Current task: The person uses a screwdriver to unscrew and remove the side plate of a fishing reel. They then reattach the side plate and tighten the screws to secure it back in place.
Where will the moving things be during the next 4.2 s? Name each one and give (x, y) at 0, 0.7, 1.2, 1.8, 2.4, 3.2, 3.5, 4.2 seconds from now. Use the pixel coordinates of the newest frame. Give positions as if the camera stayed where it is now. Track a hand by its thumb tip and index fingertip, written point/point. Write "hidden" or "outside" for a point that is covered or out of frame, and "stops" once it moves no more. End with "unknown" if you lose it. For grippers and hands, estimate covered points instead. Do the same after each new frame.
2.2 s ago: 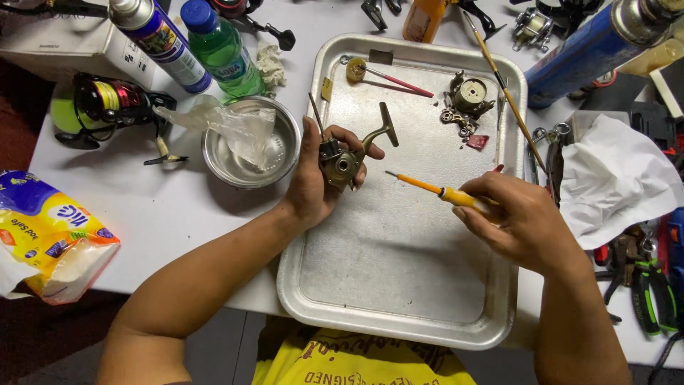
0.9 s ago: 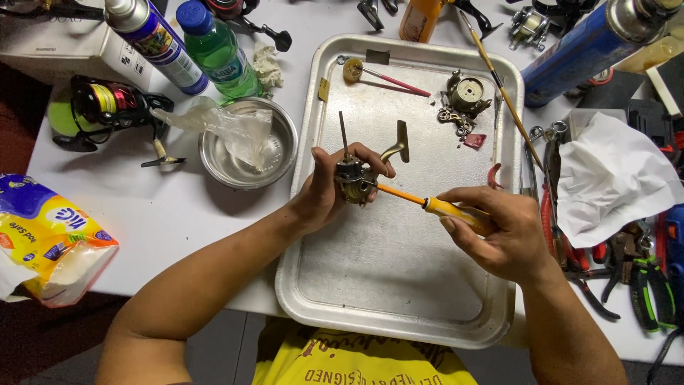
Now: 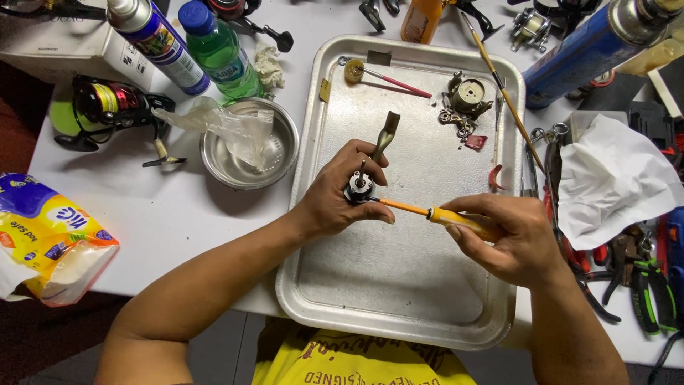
yellow-orange screwdriver: (432, 214) (428, 214) (424, 212) (423, 215) (428, 211) (422, 201) (423, 199) (418, 211)
left hand: (393, 218)/(383, 183) (393, 211)/(377, 177) (392, 209)/(372, 178) (390, 213)/(369, 181) (375, 192)/(384, 171) (344, 160)/(375, 178) stops
right hand: (450, 221)/(441, 208) (449, 220)/(435, 214) (436, 220)/(424, 208) (433, 222)/(426, 208) (433, 225)/(430, 191) (474, 214)/(469, 181) (466, 216)/(473, 181) (452, 236)/(460, 208)

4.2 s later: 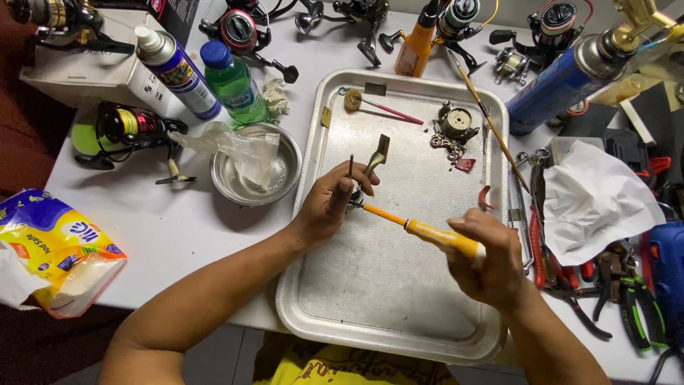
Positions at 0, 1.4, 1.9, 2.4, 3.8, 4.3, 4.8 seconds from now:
yellow-orange screwdriver: (411, 226) (409, 223) (409, 224) (408, 222) (423, 213) (423, 215) (414, 213)
right hand: (443, 249)/(449, 222) (449, 247)/(452, 216) (436, 249)/(446, 211) (453, 250)/(441, 211) (452, 233)/(453, 217) (450, 233)/(451, 217) (447, 230)/(435, 215)

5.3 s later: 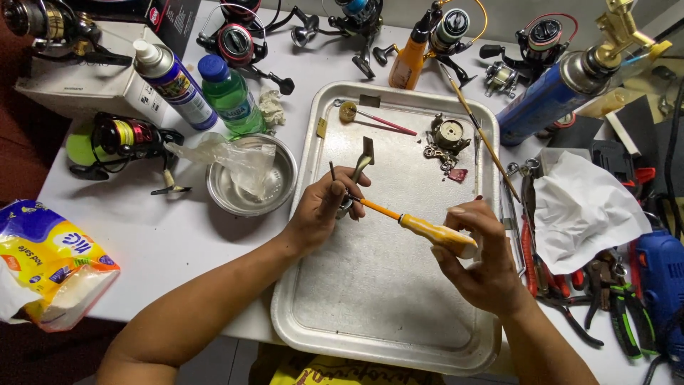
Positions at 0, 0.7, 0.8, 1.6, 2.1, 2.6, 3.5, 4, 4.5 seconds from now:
left hand: (338, 184)/(361, 201) (341, 188)/(361, 201) (343, 188)/(363, 199) (343, 190)/(364, 200) (343, 189)/(364, 201) (343, 187)/(365, 199) (333, 175)/(361, 194) (318, 163)/(362, 187) (320, 165)/(363, 188)
right hand: (437, 243)/(453, 209) (440, 237)/(460, 183) (470, 226)/(449, 186) (449, 222)/(457, 181) (466, 222)/(450, 182) (467, 213)/(455, 186) (437, 227)/(442, 208) stops

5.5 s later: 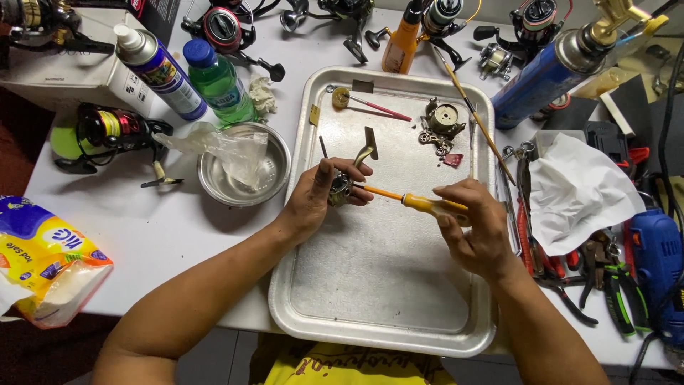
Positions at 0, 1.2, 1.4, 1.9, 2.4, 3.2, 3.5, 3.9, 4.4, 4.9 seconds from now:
yellow-orange screwdriver: (407, 200) (408, 202) (407, 199) (413, 208) (402, 213) (396, 213) stops
right hand: (441, 211)/(436, 191) (426, 221)/(448, 180) (436, 212)/(448, 178) (445, 217)/(448, 202) (430, 221)/(430, 205) (433, 224)/(437, 187) (429, 230)/(432, 193) (434, 227)/(428, 193) (431, 225)/(434, 189) (450, 207)/(426, 193)

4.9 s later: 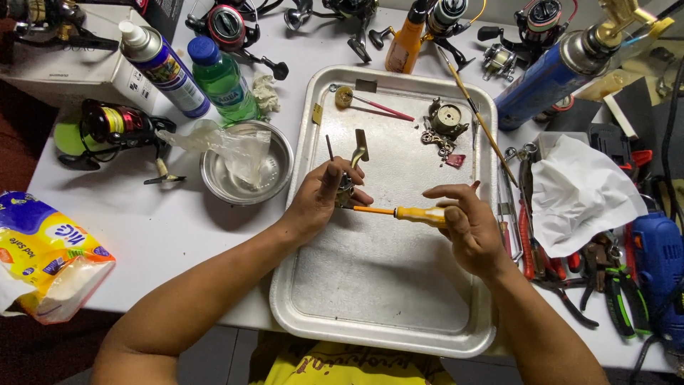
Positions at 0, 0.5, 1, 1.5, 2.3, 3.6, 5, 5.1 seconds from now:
bronze fishing reel body: (344, 188) (344, 189) (343, 189) (345, 189) (328, 178) (358, 205) (325, 185) (326, 183)
yellow-orange screwdriver: (399, 213) (400, 214) (400, 212) (401, 211) (397, 218) (387, 224) (421, 190) (419, 194)
left hand: (331, 160)/(359, 181) (332, 159)/(360, 182) (331, 159)/(360, 181) (331, 160)/(360, 181) (299, 156)/(344, 166) (372, 236)/(372, 169) (340, 182)/(348, 159) (340, 182)/(347, 158)
right hand: (453, 209)/(429, 195) (440, 230)/(440, 184) (439, 216)/(439, 177) (434, 224)/(440, 179) (421, 225)/(413, 207) (375, 198)/(373, 205) (441, 209)/(445, 193) (441, 206)/(444, 193)

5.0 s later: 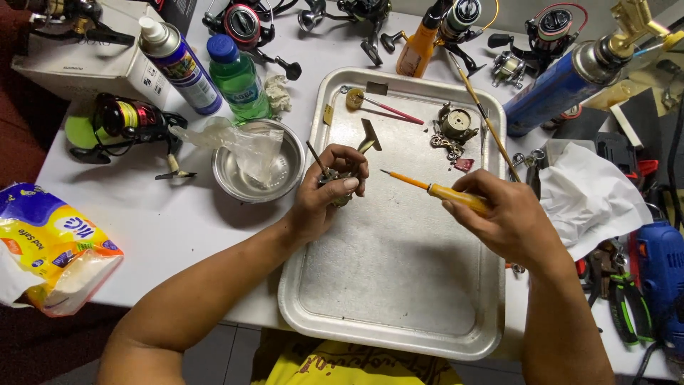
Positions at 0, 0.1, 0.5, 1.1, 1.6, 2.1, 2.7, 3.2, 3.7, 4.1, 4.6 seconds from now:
bronze fishing reel body: (338, 182) (339, 180) (343, 182) (343, 182) (345, 183) (344, 184) (346, 188) (381, 227) (381, 230) (358, 188) (295, 142)
yellow-orange screwdriver: (433, 189) (432, 193) (420, 195) (418, 196) (418, 196) (418, 193) (421, 197) (408, 204) (408, 204) (408, 204) hidden
left hand: (354, 179)/(361, 156) (353, 179)/(360, 156) (353, 177)/(363, 158) (353, 171)/(364, 158) (358, 175)/(367, 161) (359, 177)/(368, 163) (352, 169)/(368, 158) (403, 268)/(413, 198) (404, 271)/(414, 205) (377, 212)/(377, 159) (258, 119)/(291, 95)
right hand: (452, 208)/(456, 192) (453, 205)/(455, 193) (438, 206)/(441, 197) (435, 207)/(439, 195) (429, 205)/(433, 180) (437, 200)/(445, 168) (427, 214)/(431, 200) (405, 215)/(401, 218) (400, 213)/(397, 218) (398, 209)/(398, 203) (326, 165)/(325, 162)

